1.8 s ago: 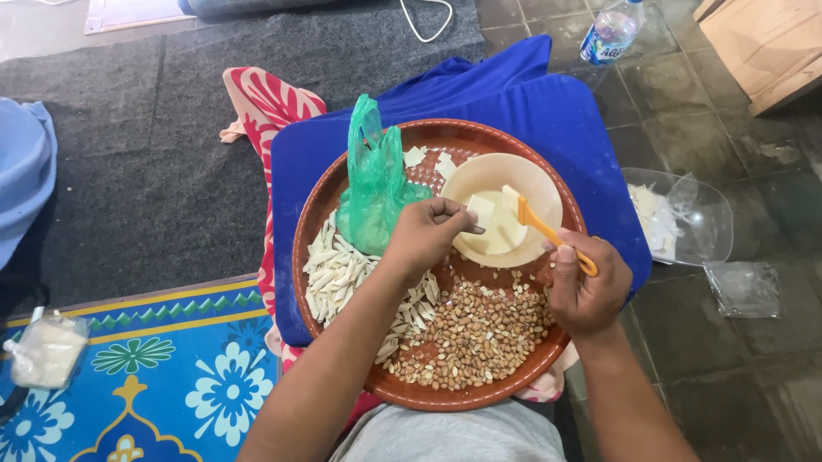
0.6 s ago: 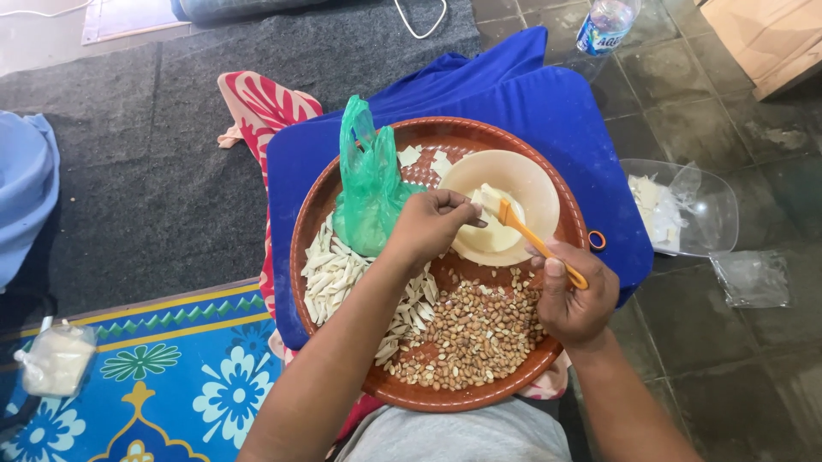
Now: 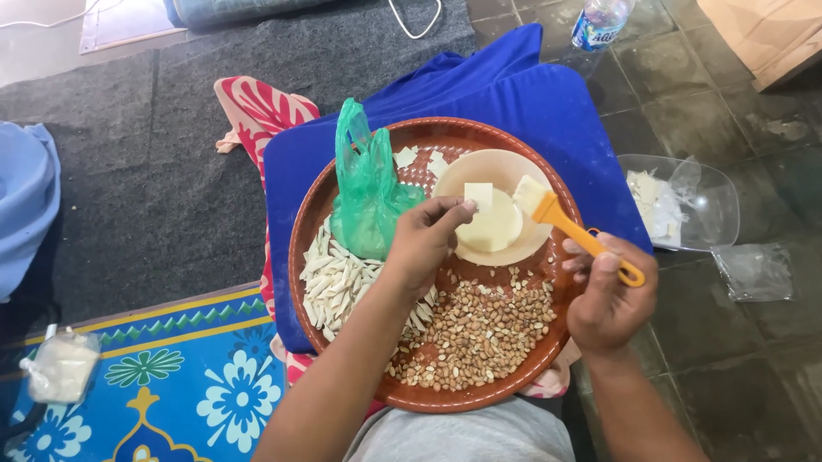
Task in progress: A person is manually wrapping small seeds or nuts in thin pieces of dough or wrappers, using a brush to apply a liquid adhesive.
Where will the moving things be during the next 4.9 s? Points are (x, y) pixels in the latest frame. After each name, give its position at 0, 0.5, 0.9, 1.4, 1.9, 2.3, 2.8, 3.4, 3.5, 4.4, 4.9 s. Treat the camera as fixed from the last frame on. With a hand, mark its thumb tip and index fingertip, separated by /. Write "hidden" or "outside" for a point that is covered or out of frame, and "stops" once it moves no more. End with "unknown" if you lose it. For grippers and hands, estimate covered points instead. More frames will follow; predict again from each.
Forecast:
orange pastry brush: (574, 230) (555, 231) (550, 226) (547, 224) (575, 209) (555, 196) (542, 201) stops
small square dough wrapper: (479, 198) (477, 205) (483, 208) (486, 212) (480, 214) (482, 216) (471, 237) (473, 244) stops
left hand: (471, 208)/(471, 208) (472, 218)/(471, 220) (478, 216)/(476, 220) (482, 221)/(481, 221) (474, 227)/(470, 225) (475, 228)/(473, 228) (462, 245)/(465, 249) (468, 256)/(473, 257) (470, 255)/(472, 255) (469, 260)/(475, 254) (471, 264)/(474, 256)
right hand: (616, 257)/(606, 238) (597, 259)/(593, 240) (587, 259)/(583, 240) (581, 249)/(576, 232) (615, 206)/(595, 200) (583, 184)/(569, 184) (576, 210)/(591, 227) (475, 265)/(476, 259) (476, 262)/(476, 257) (478, 258)/(485, 256) (482, 257)/(484, 256)

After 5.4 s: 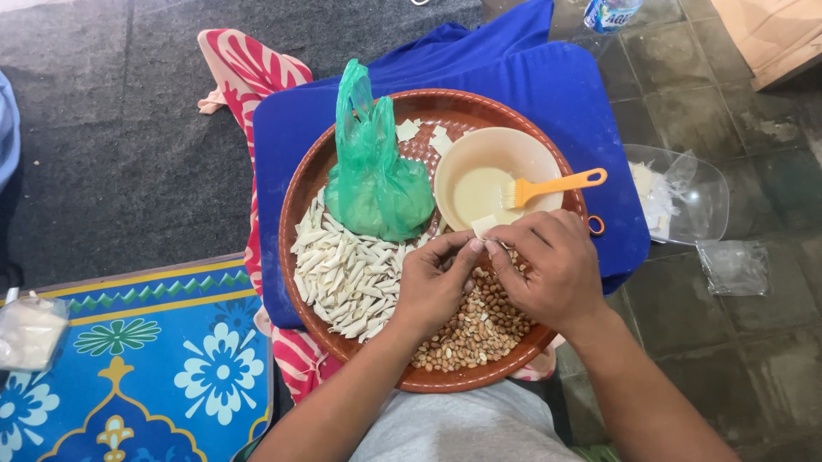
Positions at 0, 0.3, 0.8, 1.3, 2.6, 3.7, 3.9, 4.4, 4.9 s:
small square dough wrapper: (484, 227) (488, 229) (491, 238) (490, 244) (494, 245) (499, 243) (495, 242) (492, 245) (496, 250)
left hand: (477, 245)/(479, 236) (476, 244)/(480, 236) (484, 252)/(486, 243) (478, 251)/(478, 252) (495, 253)/(482, 247) (492, 251)/(485, 240) (488, 252)/(480, 240) (487, 252)/(479, 246) (493, 261)/(484, 251)
right hand: (489, 240)/(488, 236) (490, 242)/(488, 236) (489, 239)/(487, 227) (503, 247)/(501, 232) (507, 250)/(496, 248) (522, 239)/(498, 239) (519, 241)/(494, 244) (527, 251)/(500, 253) (529, 250)/(498, 257)

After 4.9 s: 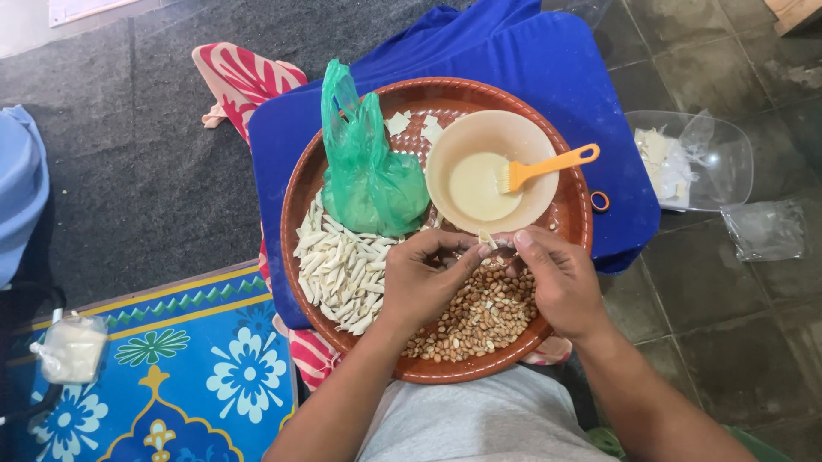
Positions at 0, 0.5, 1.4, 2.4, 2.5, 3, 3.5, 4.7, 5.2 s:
small square dough wrapper: (487, 239) (489, 246) (471, 265) (367, 261) (367, 264) (371, 271) (339, 257) hidden hidden
left hand: (485, 249)/(475, 240) (489, 257)/(471, 247) (468, 259)/(468, 254) (374, 268)/(375, 273) (372, 273)/(379, 263) (374, 279)/(384, 270) (343, 267)/(352, 252) (370, 254)/(371, 242) unknown
right hand: (519, 236)/(489, 245) (515, 243)/(485, 252) (565, 267)/(525, 266) (604, 371)/(563, 387) (534, 352)/(540, 365) (450, 376)/(449, 364) (445, 342)/(442, 341) (513, 269)/(506, 260) (502, 283)/(493, 261)

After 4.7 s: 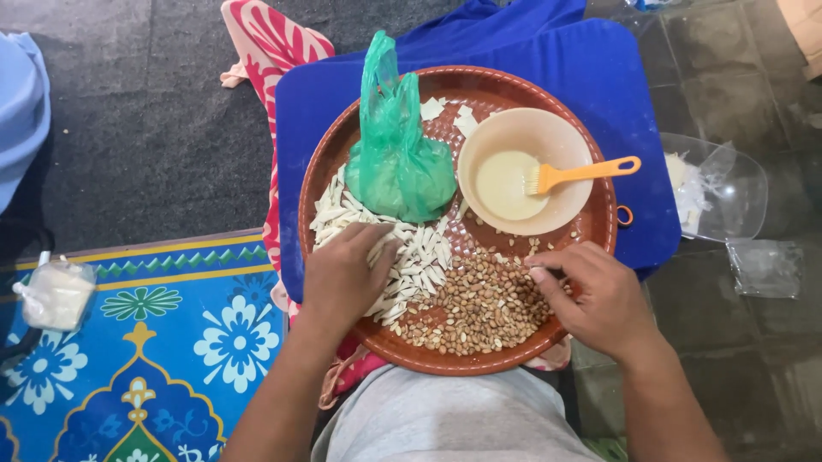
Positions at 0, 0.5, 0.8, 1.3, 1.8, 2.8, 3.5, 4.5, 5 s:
green plastic bag: (396, 149) (396, 149) (396, 149) (396, 149) (396, 149) (396, 149) (396, 149) (372, 133) (367, 143)
right hand: (535, 275)/(529, 264) (520, 286)/(513, 264) (515, 290)/(508, 269) (520, 283)/(513, 269) (517, 287)/(509, 270) (514, 282)/(507, 269) (513, 284)/(506, 270) (426, 162)/(427, 181) (412, 165)/(407, 154)

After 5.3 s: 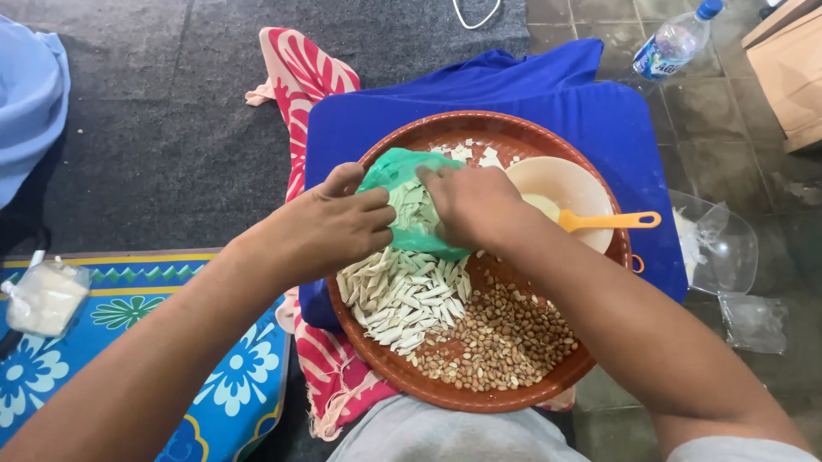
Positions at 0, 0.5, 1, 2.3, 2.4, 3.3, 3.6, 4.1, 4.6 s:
left hand: (365, 213)/(373, 239) (382, 231)/(387, 261) (399, 237)/(391, 263) (376, 231)/(379, 258) (376, 229)/(378, 255) (380, 197)/(392, 216) (374, 195)/(384, 212) (369, 190)/(380, 206) (351, 174)/(364, 190)
right hand: (440, 226)/(433, 180) (448, 207)/(448, 198) (446, 208)/(449, 198) (406, 214)/(415, 215) (404, 216)/(411, 213) (422, 190)/(429, 187) (408, 177)/(423, 175) (405, 172)/(415, 172) (401, 167)/(409, 163)

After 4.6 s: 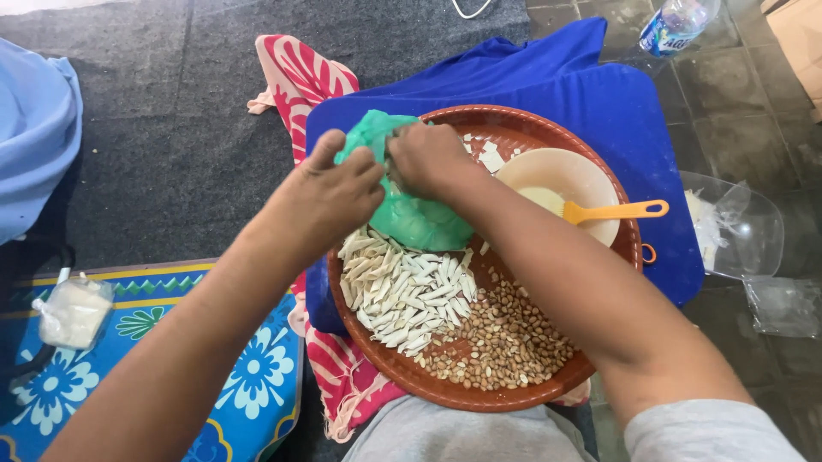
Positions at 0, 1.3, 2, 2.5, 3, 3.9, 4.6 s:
green plastic bag: (408, 193) (445, 204) (444, 211) stops
small square dough wrapper: hidden (507, 203) (522, 300) (514, 303) (474, 297) (477, 309) (484, 308)
left hand: (342, 175)/(356, 190) (441, 186)/(450, 154) (521, 452)/(497, 403) (508, 316)/(497, 292) (463, 300)/(461, 295) (474, 312)/(467, 299) (474, 306)/(474, 298)
right hand: (396, 162)/(404, 157) (525, 202)/(507, 196) (541, 299)/(527, 289) (528, 307)/(521, 293) (523, 311)/(514, 293) (527, 323)/(523, 310) (514, 321)/(517, 308)

